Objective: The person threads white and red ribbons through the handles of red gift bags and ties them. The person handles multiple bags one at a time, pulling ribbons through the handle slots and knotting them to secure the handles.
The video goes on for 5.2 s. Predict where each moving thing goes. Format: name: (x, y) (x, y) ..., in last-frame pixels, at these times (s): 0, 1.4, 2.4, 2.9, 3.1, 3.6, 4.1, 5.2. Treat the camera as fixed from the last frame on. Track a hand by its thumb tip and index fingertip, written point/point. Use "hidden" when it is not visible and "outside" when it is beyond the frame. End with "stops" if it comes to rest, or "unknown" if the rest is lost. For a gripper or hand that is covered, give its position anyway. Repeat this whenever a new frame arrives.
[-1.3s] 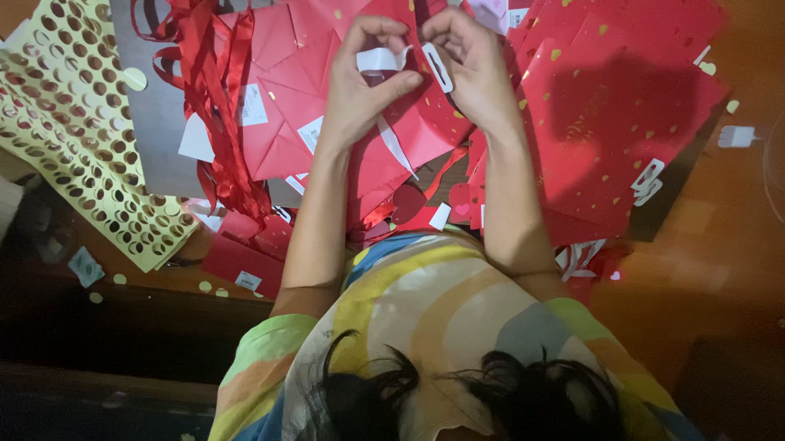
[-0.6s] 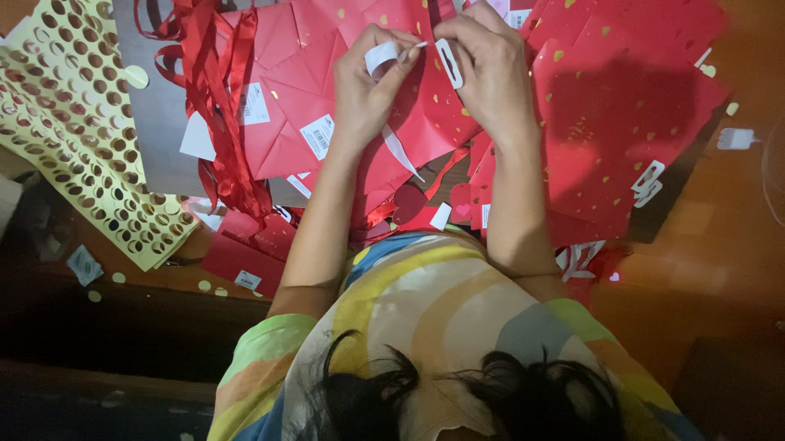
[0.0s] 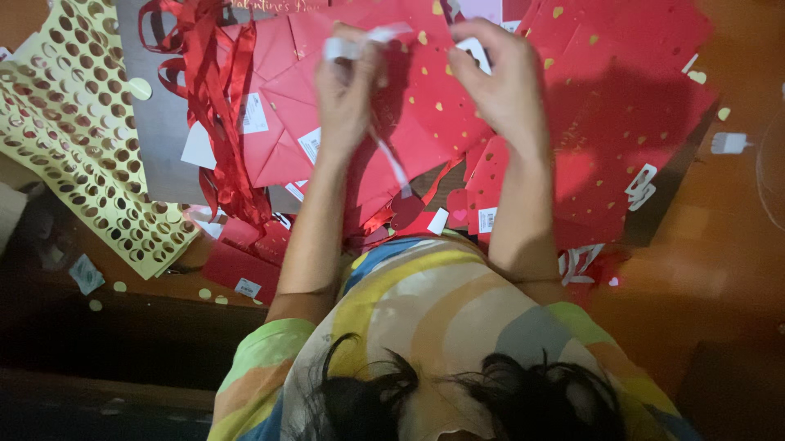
red gift bag with gold hearts: (380, 92) (349, 63) (342, 76) (349, 77) (347, 80) (347, 82) (353, 92) (345, 90)
bunch of white ribbons: (350, 49) (411, 25) (417, 34) (365, 23) (316, 33) (427, 105) (409, 87) (407, 92)
left hand: (373, 42)/(375, 46) (408, 27)/(417, 7) (432, 35)/(433, 43) (365, 21)/(372, 27) (362, 15)/(359, 18) (428, 76)/(434, 70) (432, 60)/(428, 62) (428, 78)/(416, 75)
right hand: (453, 53)/(451, 36) (450, 84)/(457, 82) (443, 59)/(452, 51) (431, 82)/(440, 68) (429, 82)/(439, 54) (465, 77)/(472, 29) (465, 72)/(463, 53) (450, 72)/(457, 60)

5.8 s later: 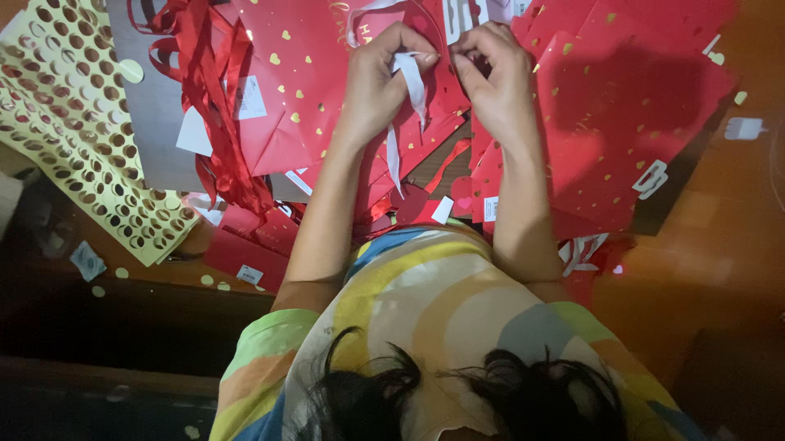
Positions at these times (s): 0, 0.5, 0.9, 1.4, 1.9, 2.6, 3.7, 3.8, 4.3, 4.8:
bunch of white ribbons: (410, 77) (412, 77) (414, 80) (413, 79) (393, 75) (381, 53) (399, 59) (399, 59) (393, 67) (370, 68)
left hand: (430, 57)/(424, 55) (424, 55)/(421, 52) (419, 59)/(418, 55) (420, 61)/(415, 55) (412, 36)/(405, 49) (398, 14)/(391, 14) (418, 21)/(407, 15) (420, 20)/(407, 14) (420, 26)/(413, 17) (391, 12)/(402, 1)
right hand: (460, 59)/(460, 49) (454, 58)/(455, 50) (450, 59)/(451, 50) (452, 55)/(457, 50) (457, 44)/(471, 9) (460, 48)/(473, 19) (437, 25)/(437, 5) (442, 23)/(440, 7) (453, 21)/(452, 13) (491, 8)/(453, 5)

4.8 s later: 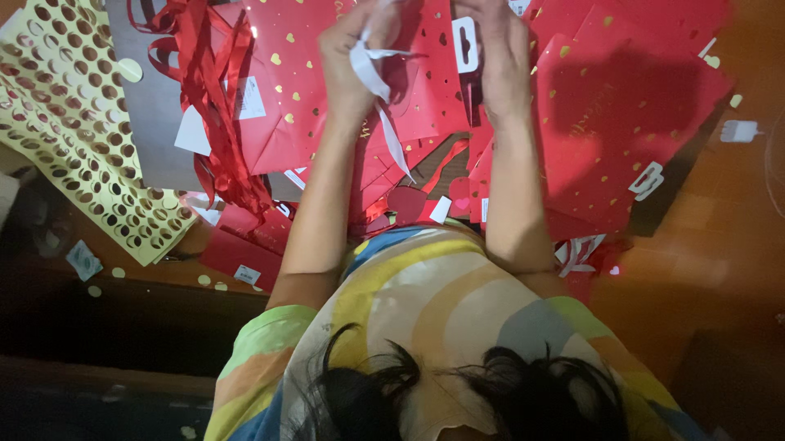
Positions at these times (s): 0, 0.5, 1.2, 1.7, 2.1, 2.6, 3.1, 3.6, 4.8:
red gift bag with gold hearts: (350, 74) (545, 73) (591, 99) stops
red gift bag with gold hearts: hidden hidden (345, 94) (362, 92) (367, 91) (369, 77) (373, 81) (365, 84) (365, 82)
bunch of white ribbons: (369, 69) (252, 117) (411, 89) (380, 68) (317, 79) (426, 109) (401, 83) (385, 98) (381, 97)
red satin ribbon: hidden hidden hidden (417, 50) (386, 40) (421, 31) (432, 60) (419, 81) (420, 76)
left hand: (390, 13)/(401, 3) (230, 31)/outside (407, 83)/(394, 71) (396, 37)/(400, 50) (325, 8)/(321, 14) (439, 84)/(452, 48) (423, 50)/(430, 40) (427, 85)/(413, 75) (409, 83)/(411, 73)
right hand: (490, 11)/(452, 7) (683, 38)/(716, 18) (435, 70)/(434, 47) (418, 86)/(431, 36) (419, 83)/(430, 40) (462, 65)/(476, 11) (490, 50)/(491, 15) (450, 72)/(452, 69) (447, 75)/(448, 67)

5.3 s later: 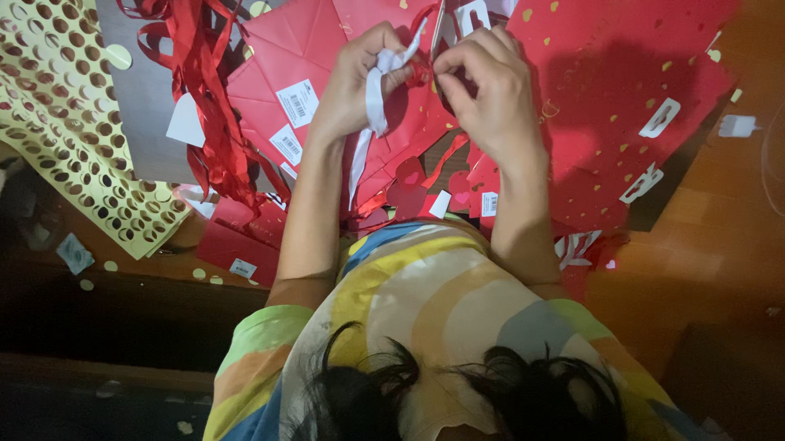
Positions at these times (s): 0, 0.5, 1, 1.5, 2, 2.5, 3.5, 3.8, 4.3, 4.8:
red gift bag with gold hearts: (362, 74) (371, 76) (376, 83) (345, 94) (355, 69) (351, 69) (369, 69) (447, 80) (355, 43) (335, 35)
bunch of white ribbons: (378, 88) (347, 84) (296, 69) (345, 70) (352, 54) (354, 54) (351, 56) (259, 94) (304, 93) (370, 33)
red satin ribbon: (418, 67) (409, 47) (376, 95) (391, 52) (399, 13) (398, 12) (404, 38) (350, 67) (397, 46) (429, 31)
left hand: (412, 69)/(400, 64) (359, 16)/(378, 57) (363, 37)/(369, 52) (408, 57)/(396, 29) (410, 26)/(408, 26) (418, 37)/(415, 33) (403, 25)/(397, 33) (300, 68)/(311, 68) (365, 33)/(368, 47) (434, 35)/(414, 32)
right hand: (445, 77)/(449, 71) (457, 53)/outside (465, 44)/(479, 0) (425, 70)/(425, 32) (441, 49)/(443, 11) (439, 31)/(444, 18) (449, 26)/(467, 15) (536, 36)/(540, 34) (455, 81)/(440, 73) (440, 56)/(451, 20)

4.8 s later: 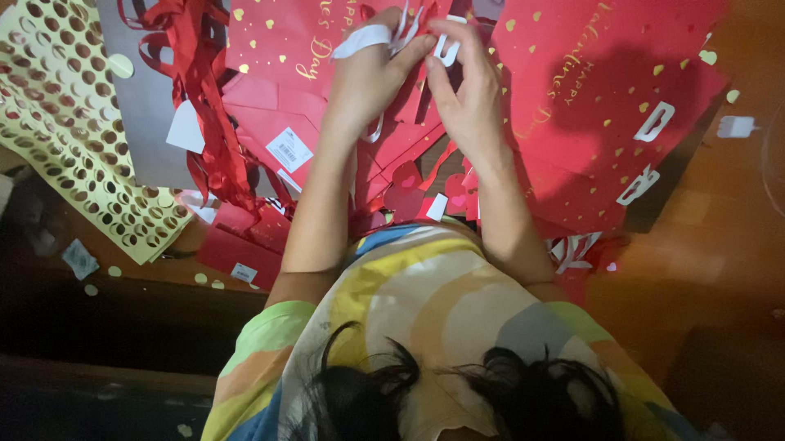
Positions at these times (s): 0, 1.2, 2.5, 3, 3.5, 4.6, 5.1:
red gift bag with gold hearts: (331, 43) (319, 44) (337, 46) (334, 45) (336, 45) (330, 51) (344, 55)
bunch of white ribbons: (365, 40) (293, 32) (399, 82) (396, 83) (403, 80) (378, 69) (374, 83)
red satin ribbon: (423, 37) (383, 45) (373, 36) (374, 27) (405, 38) (388, 45) (392, 38)
left hand: (429, 41)/(409, 39) (375, 11)/(363, 4) (408, 41)/(402, 46) (405, 48)/(402, 48) (417, 49)/(405, 42) (389, 15)/(380, 2) (404, 41)/(409, 14)
right hand: (435, 61)/(444, 26) (417, 62)/(422, 40) (452, 38)/(452, 6) (433, 48)/(443, 42) (443, 46)/(444, 26) (420, 66)/(427, 47) (453, 25)/outside

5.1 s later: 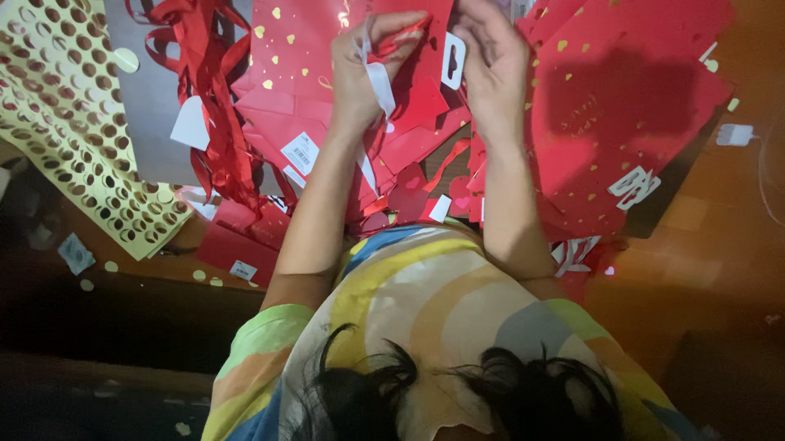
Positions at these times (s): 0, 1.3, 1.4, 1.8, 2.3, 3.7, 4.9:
red gift bag with gold hearts: (350, 55) (346, 58) (347, 58) (348, 57) (348, 55) (349, 60) (572, 82)
bunch of white ribbons: (379, 83) (399, 79) (400, 79) (400, 81) (403, 83) (381, 92) (228, 54)
red satin ribbon: (399, 39) (422, 37) (421, 37) (415, 38) (422, 42) (404, 26) (233, 27)
left hand: (410, 43)/(416, 16) (429, 34)/(429, 1) (425, 36)/(428, 11) (420, 41)/(420, 18) (435, 45)/(436, 9) (397, 19)/(394, 20) (207, 58)/(186, 19)
right hand: (460, 27)/(455, 1) (443, 21)/(444, 8) (450, 16)/(446, 8) (457, 25)/(448, 9) (440, 32)/(447, 11) (455, 28)/(457, 15) (569, 29)/outside

